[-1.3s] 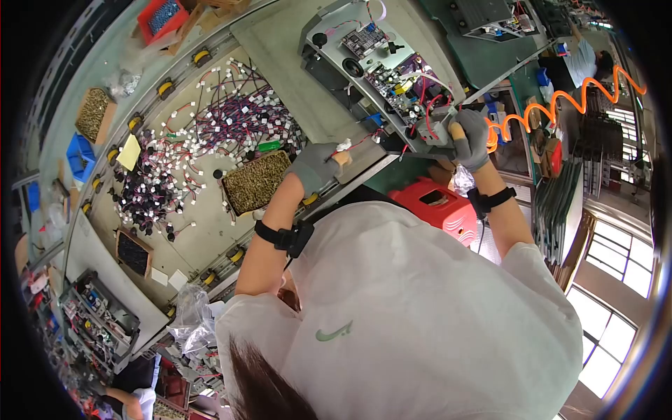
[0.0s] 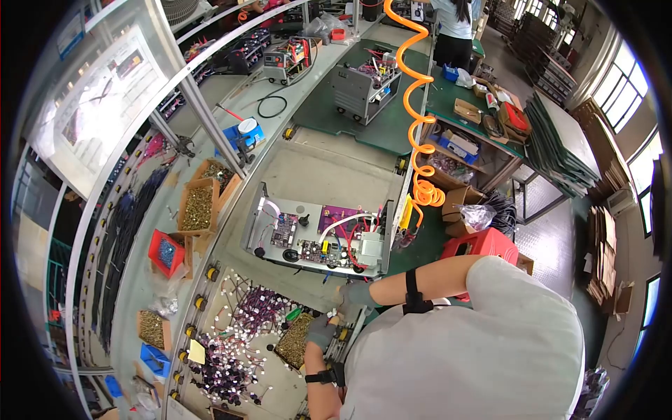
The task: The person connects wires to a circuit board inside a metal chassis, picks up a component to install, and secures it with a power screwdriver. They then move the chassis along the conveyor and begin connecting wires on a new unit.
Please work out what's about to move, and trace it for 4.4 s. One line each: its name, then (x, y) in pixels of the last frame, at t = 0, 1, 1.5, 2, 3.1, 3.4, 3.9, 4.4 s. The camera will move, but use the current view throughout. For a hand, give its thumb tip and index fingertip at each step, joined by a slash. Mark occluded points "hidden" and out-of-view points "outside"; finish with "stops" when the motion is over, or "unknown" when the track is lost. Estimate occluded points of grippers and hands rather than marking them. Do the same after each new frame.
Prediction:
red and black wire harness with white connectors: (333, 314) (330, 284) (321, 282) (320, 281) (322, 278) (321, 278) (320, 283) (324, 277)
left hand: (336, 319)/(333, 317) (342, 286)/(344, 286) (335, 286)/(334, 277) (341, 292)/(339, 282) (336, 282)/(338, 272) (340, 282)/(337, 275) (336, 289)/(337, 280) (335, 273)/(344, 276)
right hand: (337, 301)/(347, 298) (344, 291)/(349, 287) (345, 294)/(343, 286) (337, 301)/(337, 294) (339, 298)/(332, 293) (326, 272)/(328, 273) (352, 272)/(341, 269) (349, 270)/(355, 267)

